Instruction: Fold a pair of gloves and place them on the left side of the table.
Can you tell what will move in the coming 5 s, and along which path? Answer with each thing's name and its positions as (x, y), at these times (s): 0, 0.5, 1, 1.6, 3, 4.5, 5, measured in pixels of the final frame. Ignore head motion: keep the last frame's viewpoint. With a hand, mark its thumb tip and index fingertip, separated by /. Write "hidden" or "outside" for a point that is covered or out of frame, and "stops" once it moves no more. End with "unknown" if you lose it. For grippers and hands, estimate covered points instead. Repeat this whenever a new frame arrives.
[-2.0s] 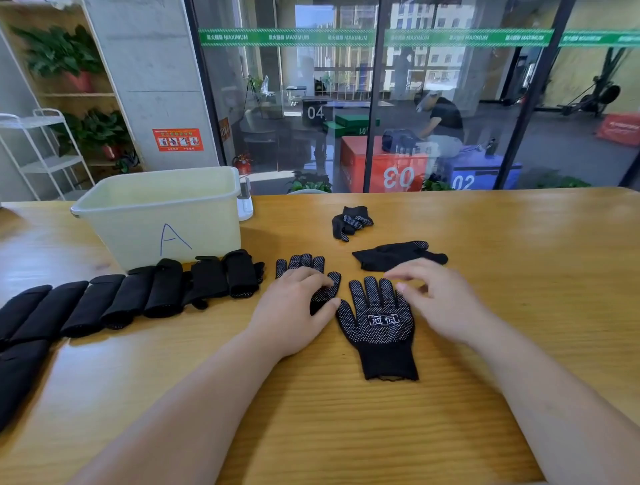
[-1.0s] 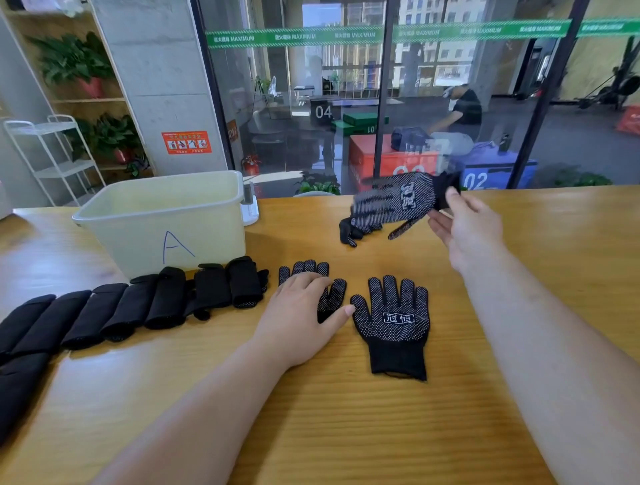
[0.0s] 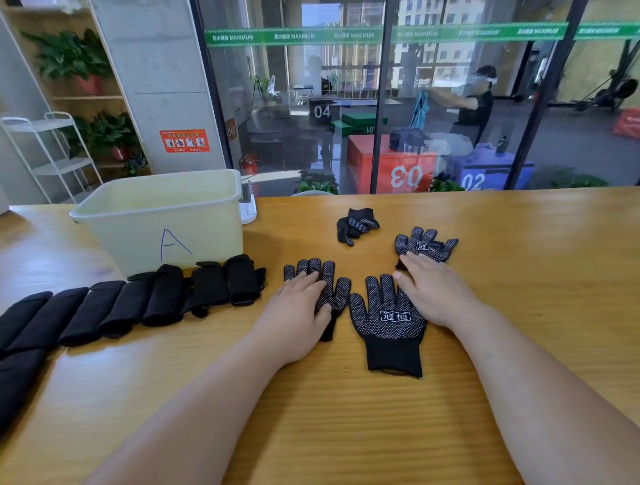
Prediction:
black dotted glove: (320, 287) (324, 308) (324, 308) (324, 308) (308, 335) (421, 355) (434, 312)
black dotted glove: (391, 324) (391, 324) (391, 324) (391, 324) (402, 345) (365, 359) (365, 359)
left hand: (328, 300)/(324, 274) (340, 311)/(338, 284) (357, 339)/(348, 301) (357, 312)/(340, 279) (336, 387)/(333, 366) (351, 341)/(349, 321) (354, 350)/(349, 340)
right hand: (396, 273)/(403, 254) (368, 327)/(378, 285) (371, 343)/(372, 302) (371, 310)/(384, 279) (386, 386)/(380, 355) (465, 331)/(460, 328) (462, 271)/(448, 268)

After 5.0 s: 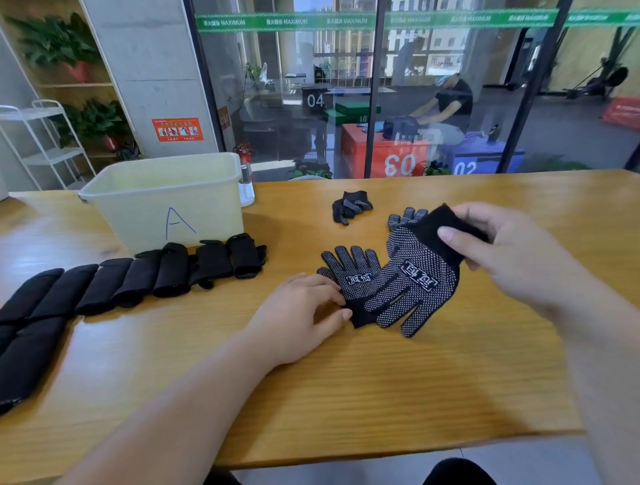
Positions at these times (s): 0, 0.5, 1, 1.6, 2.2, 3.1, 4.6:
black dotted glove: (420, 270) (376, 218) (354, 268) (356, 274) (357, 280) (357, 284) (352, 287)
left hand: (349, 311)/(345, 305) (343, 315)/(332, 297) (343, 313)/(334, 293) (346, 320)/(332, 289) (348, 319)/(325, 275) (350, 325)/(350, 311) (316, 276)/(320, 285)
right hand: (445, 235)/(432, 232) (383, 180)/(379, 174) (368, 295)/(361, 289) (369, 296)/(366, 288) (362, 316)/(358, 310) (378, 322)/(377, 315) (316, 272)/(331, 247)

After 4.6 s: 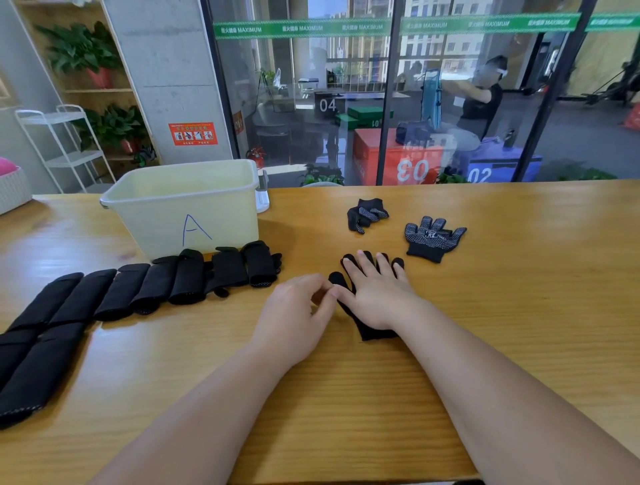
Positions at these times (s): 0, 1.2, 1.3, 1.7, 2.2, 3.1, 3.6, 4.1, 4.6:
left hand: (334, 288)/(337, 297) (359, 320)/(356, 282) (363, 332)/(363, 306) (364, 342)/(364, 329) (359, 333)/(360, 320) (353, 320)/(354, 315) (356, 314)/(352, 303) stops
right hand: (333, 282)/(347, 257) (391, 331)/(383, 296) (391, 340)/(383, 318) (390, 348)/(391, 337) (392, 331)/(387, 327) (387, 338)/(384, 315) (382, 315)/(400, 323) (389, 319)/(384, 318) (386, 326)/(379, 306)

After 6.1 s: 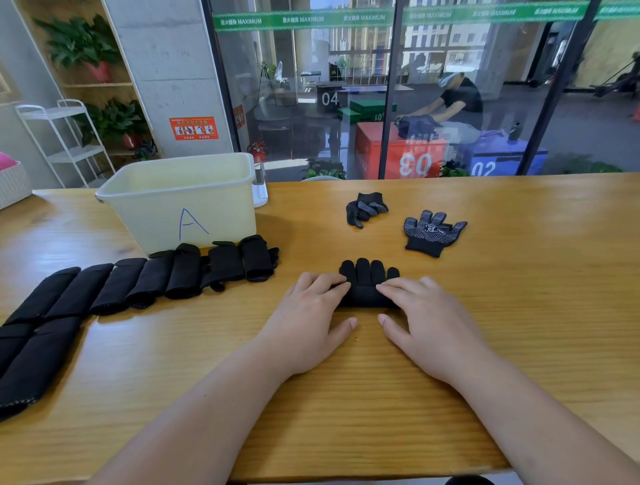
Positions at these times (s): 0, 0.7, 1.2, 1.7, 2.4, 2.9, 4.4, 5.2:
black dotted glove: (366, 288) (365, 298) (360, 300) (364, 289) (317, 321) (214, 349) (92, 353) (92, 353)
black dotted glove: (366, 290) (365, 298) (360, 300) (364, 289) (317, 321) (214, 349) (92, 353) (92, 353)
left hand: (357, 315)/(349, 276) (339, 292)/(344, 280) (332, 282)/(333, 273) (362, 318)/(351, 271) (301, 307)/(312, 293) (192, 338)/(208, 311) (304, 279)/(305, 256) (358, 250)/(358, 236)
right hand: (379, 310)/(375, 277) (391, 293)/(386, 281) (385, 285)/(385, 282) (368, 310)/(371, 268) (341, 322)/(317, 321) (217, 346)/(200, 331) (325, 278)/(323, 255) (391, 246)/(396, 243)

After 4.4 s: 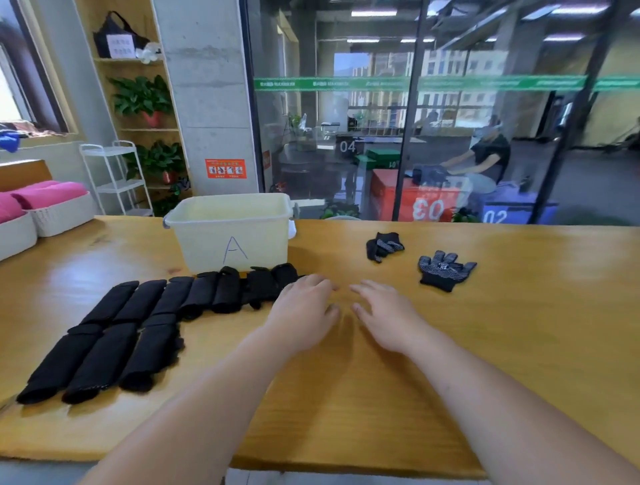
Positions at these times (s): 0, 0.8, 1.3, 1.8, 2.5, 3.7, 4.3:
black dotted glove: (444, 271) (444, 271) (444, 271) (444, 271) (444, 271) (430, 277) (438, 258)
black dotted glove: (384, 246) (384, 246) (385, 243) (382, 284) (390, 301) (366, 278) (363, 253)
left hand: (336, 300)/(336, 282) (381, 281)/(380, 269) (370, 276)/(372, 264) (368, 279)/(374, 273) (372, 281)/(367, 274) (367, 298)/(373, 292) (373, 206)/(372, 212)
right hand: (353, 302)/(350, 282) (410, 279)/(415, 277) (376, 275)/(376, 255) (401, 300)/(379, 292) (426, 284)/(420, 292) (435, 301)/(416, 291) (438, 213)/(427, 199)

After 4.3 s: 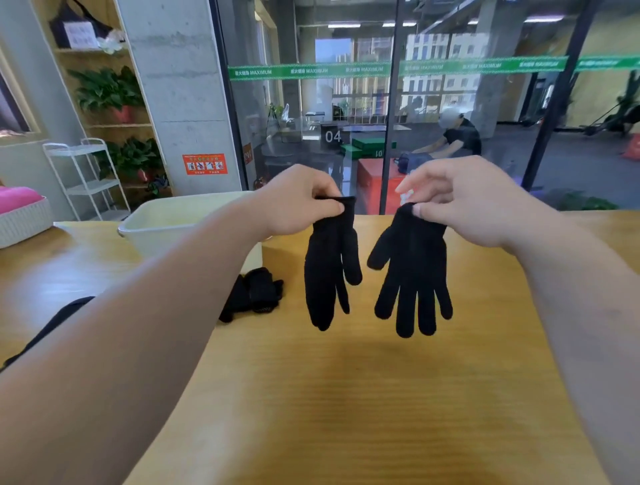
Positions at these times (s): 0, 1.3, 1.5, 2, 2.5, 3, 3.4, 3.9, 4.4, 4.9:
black dotted glove: (412, 266) (393, 329) (403, 319) (403, 319) (403, 319) (403, 322) (394, 322) (394, 315) stops
black dotted glove: (331, 260) (336, 320) (327, 313) (327, 313) (327, 313) (325, 317) (323, 316) (362, 338) (416, 352) (434, 350)
left hand: (342, 205)/(341, 211) (355, 313)/(349, 295) (368, 323)/(355, 296) (368, 350)/(358, 311) (358, 366)/(351, 323) (345, 357)/(345, 343) (338, 352)/(337, 345) (365, 327)/(367, 328) (382, 346)/(382, 312) (348, 347)/(347, 322)
right hand: (413, 211)/(399, 195) (385, 315)/(382, 299) (370, 319)/(374, 294) (377, 343)/(380, 310) (377, 367)/(376, 323) (391, 359)/(385, 338) (390, 358)/(385, 338) (365, 379)/(371, 327) (447, 331)/(444, 314) (465, 317)/(459, 313)

